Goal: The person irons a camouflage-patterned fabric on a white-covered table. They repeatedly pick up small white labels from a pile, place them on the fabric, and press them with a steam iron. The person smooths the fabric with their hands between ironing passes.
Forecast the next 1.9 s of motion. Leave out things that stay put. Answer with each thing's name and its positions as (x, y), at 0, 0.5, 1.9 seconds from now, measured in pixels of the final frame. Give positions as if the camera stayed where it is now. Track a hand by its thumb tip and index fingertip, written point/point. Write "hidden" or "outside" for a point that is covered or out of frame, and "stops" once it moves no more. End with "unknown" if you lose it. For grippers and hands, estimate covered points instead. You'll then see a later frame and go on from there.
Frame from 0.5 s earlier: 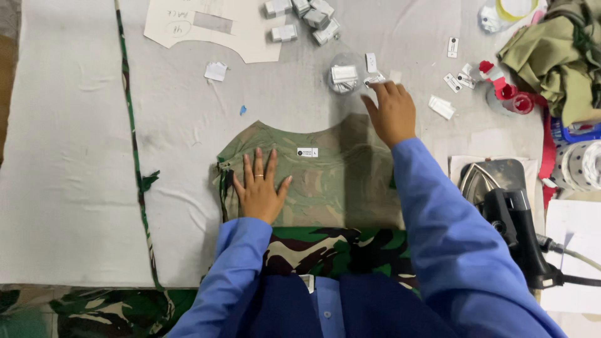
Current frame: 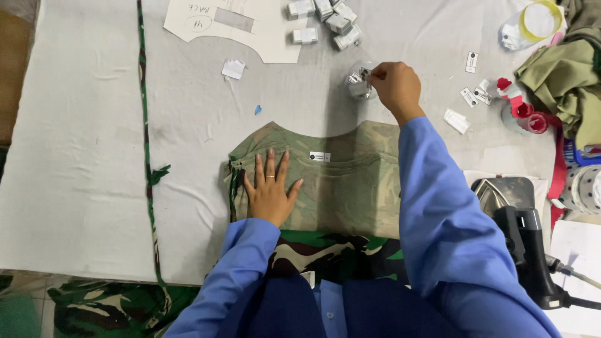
small white printed labels: (364, 76) (366, 79) (339, 207)
left hand: (301, 182)/(287, 154) (300, 183)/(286, 156) (335, 212)/(328, 207)
right hand: (370, 82)/(372, 77) (374, 75)/(378, 76) (347, 209)/(349, 200)

